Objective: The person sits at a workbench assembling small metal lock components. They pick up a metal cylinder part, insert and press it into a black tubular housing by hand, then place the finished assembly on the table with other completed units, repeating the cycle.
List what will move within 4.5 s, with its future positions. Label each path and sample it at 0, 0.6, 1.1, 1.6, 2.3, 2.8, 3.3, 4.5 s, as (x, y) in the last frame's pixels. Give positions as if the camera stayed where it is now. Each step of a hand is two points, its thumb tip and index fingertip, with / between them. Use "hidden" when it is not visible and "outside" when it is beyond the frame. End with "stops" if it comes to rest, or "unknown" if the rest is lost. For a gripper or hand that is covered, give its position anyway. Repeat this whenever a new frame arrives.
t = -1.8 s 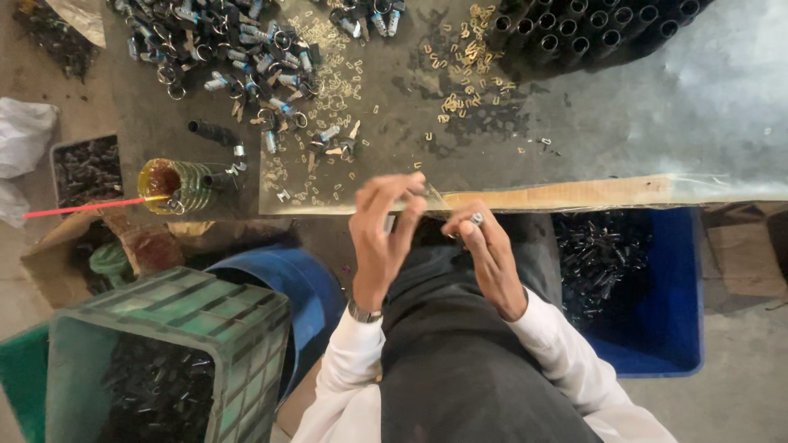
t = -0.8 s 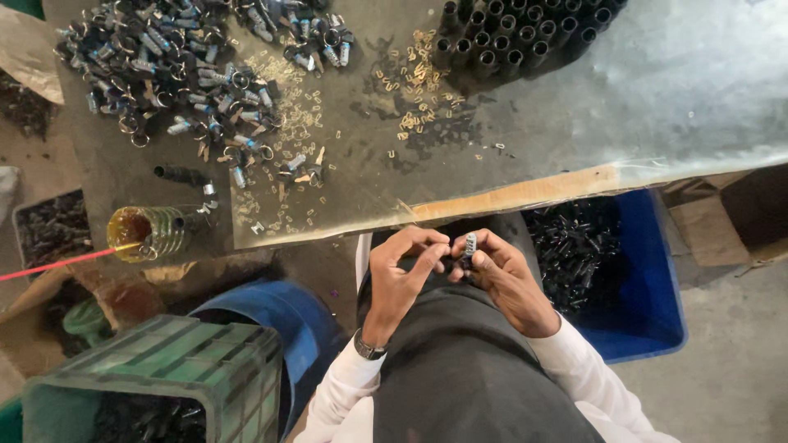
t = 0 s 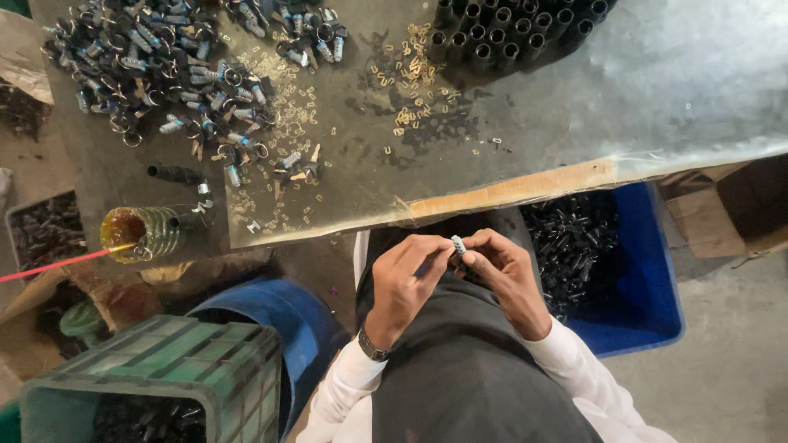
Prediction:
silver lock cylinder with keys: (458, 247) (469, 266) (477, 236) (427, 244) (457, 237) (456, 259) (473, 259) (498, 267)
black tubular housing: hidden hidden hidden (614, 77) (553, 224) (508, 249) (495, 259) (517, 268)
left hand: (448, 248)/(443, 242) (462, 268)/(453, 253) (482, 239)/(486, 230) (429, 247)/(437, 238) (444, 245)/(469, 226) (452, 269)/(458, 272) (465, 264)/(464, 264) (491, 271)/(490, 270)
right hand: (465, 255)/(459, 249) (474, 276)/(474, 276) (577, 115)/(589, 101) (593, 74)/(630, 66) (584, 236)/(545, 211) (528, 243)/(523, 237) (508, 242)/(508, 248) (534, 245)/(526, 258)

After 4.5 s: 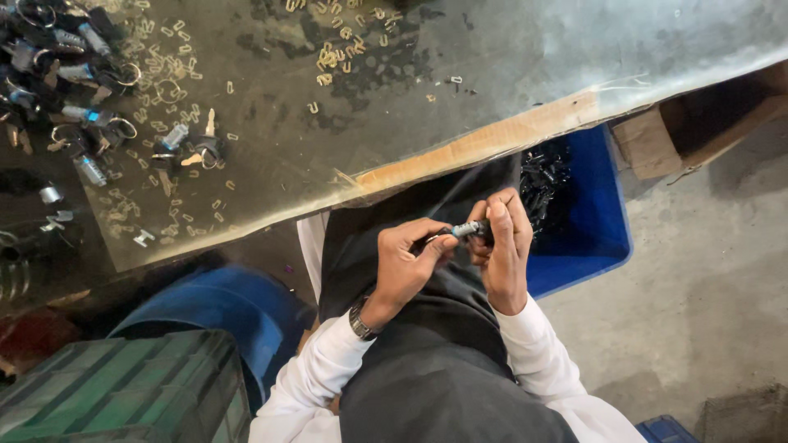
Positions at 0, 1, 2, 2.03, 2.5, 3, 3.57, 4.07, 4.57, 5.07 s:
lock cylinder with brass-coloured keys: (206, 150) (206, 150) (425, 215) (425, 214) hidden hidden hidden hidden hidden hidden
left hand: (455, 235)/(453, 233) (248, 193)/(244, 182) (362, 188)/(321, 126) (362, 190)/(321, 129) (367, 182)/(324, 126) (367, 171)/(323, 113) (357, 168)/(326, 116) (182, 32)/outside outside outside
right hand: (500, 200)/(492, 216) (540, 195)/(540, 187) (428, 222)/(416, 196) (429, 222)/(418, 194) (419, 279)/(401, 268) outside (511, 139)/(518, 136) (428, 187)/(429, 182) (417, 259)/(418, 250) (415, 241)/(413, 231)

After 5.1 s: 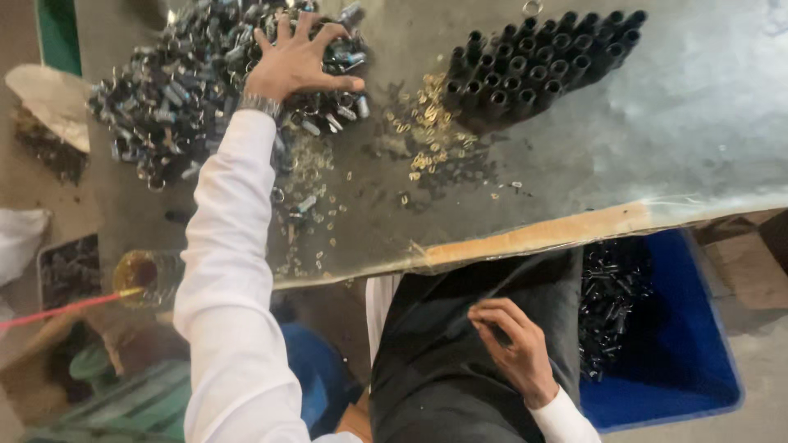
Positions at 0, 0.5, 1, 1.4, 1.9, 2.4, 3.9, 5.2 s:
bunch of lock cylinders with keys: (323, 76) (324, 164) (324, 181) (323, 209) (323, 206) (324, 213) stops
silver lock cylinder with keys: hidden hidden hidden (365, 206) (364, 205) (467, 293) (482, 307) (480, 311)
left hand: (386, 93)/(362, 10) (356, 203)/(346, 138) (367, 189)/(366, 161) (360, 241)/(361, 205) (368, 214)/(362, 200) (456, 298)/(443, 261) (463, 307)/(460, 292) (465, 311)/(463, 304)
right hand: (476, 324)/(475, 313) (472, 336)/(470, 324) (463, 339)/(462, 329) (444, 347)/(440, 334) (442, 341)/(442, 330) (455, 308)/(452, 299) (484, 322)/(492, 308) (476, 327)/(486, 311)

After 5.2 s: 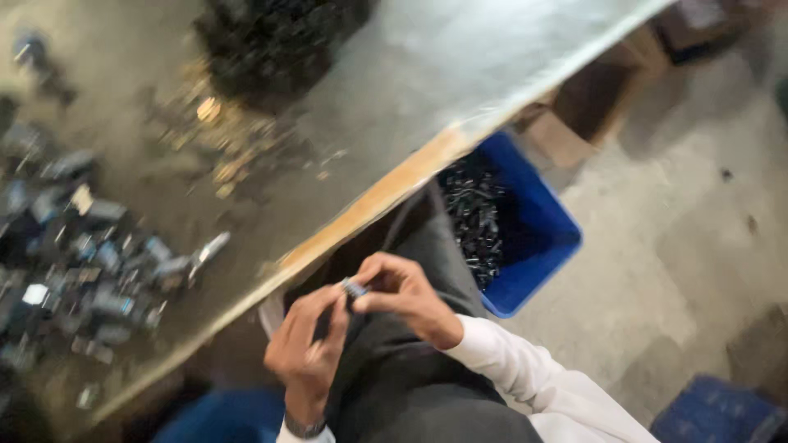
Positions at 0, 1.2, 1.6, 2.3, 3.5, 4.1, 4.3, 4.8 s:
silver lock cylinder with keys: (353, 289) (315, 319) (325, 301) (324, 293) (362, 304) (460, 269) hidden hidden
black tubular housing: hidden hidden outside hidden (386, 290) (472, 258) hidden hidden
silver lock cylinder with keys: (213, 247) (213, 247) (213, 247) (213, 247) (213, 247) (213, 247) (211, 247) (369, 290)
left hand: (339, 297)/(331, 292) (315, 325)/(313, 304) (334, 305)/(333, 293) (326, 296)/(331, 279) (357, 314)/(346, 311) (373, 309)/(359, 283) (217, 254)/(198, 237) (260, 241)/(245, 210)
right hand: (358, 305)/(361, 285) (378, 260)/(378, 237) outside unknown

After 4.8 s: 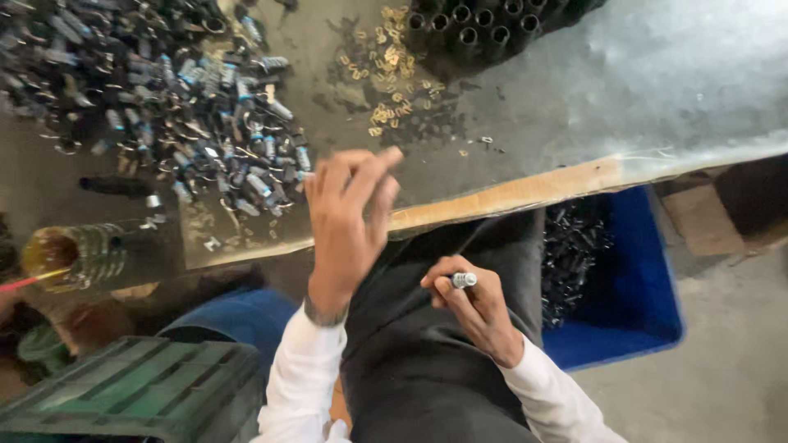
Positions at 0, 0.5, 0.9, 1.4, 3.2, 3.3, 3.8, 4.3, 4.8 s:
silver lock cylinder with keys: (463, 281) (458, 268) (456, 266) (450, 275) (405, 264) (396, 264) (427, 270) (455, 292) (531, 286)
black tubular housing: hidden hidden hidden hidden (491, 58) (491, 107) (501, 271) (478, 291) (557, 294)
left hand: (396, 192)/(399, 160) (382, 198)/(377, 161) (389, 261)/(386, 255) (427, 272)/(423, 266) (402, 270)/(408, 262) (396, 266)/(407, 255) (413, 282)/(437, 279) (440, 298)/(437, 289) (502, 297)/(506, 264)
right hand: (438, 275)/(428, 276) (463, 275)/(443, 274) (449, 277)/(451, 258) (462, 269)/(443, 277) (484, 75)/(497, 64) (496, 112)/(517, 104) (526, 267)/(517, 256) (487, 267)/(484, 280) (578, 266)/(564, 281)

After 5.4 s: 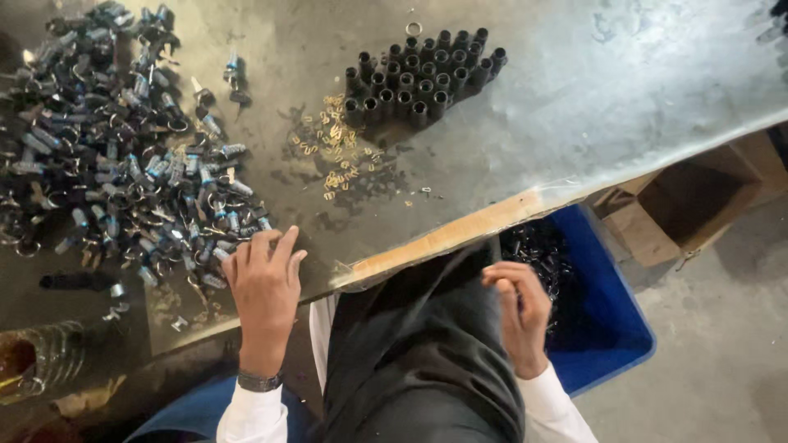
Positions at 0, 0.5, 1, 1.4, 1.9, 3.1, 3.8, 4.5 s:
silver lock cylinder with keys: (269, 242) (266, 237) (412, 297) (442, 332) (433, 305) (407, 327) stops
left hand: (303, 253)/(294, 228) (261, 244)/(258, 232) (367, 280)/(359, 264) (330, 215)/(333, 194) (300, 237)/(312, 205) (357, 331)/(353, 323) (391, 328)/(388, 323) (394, 325)/(392, 320)
right hand: (502, 276)/(490, 274) (397, 316)/(394, 314) (399, 307)/(397, 284) (424, 346)/(427, 324) (438, 310)/(419, 307) (403, 338)/(401, 325) (420, 326)/(411, 329) (421, 327)/(416, 332)

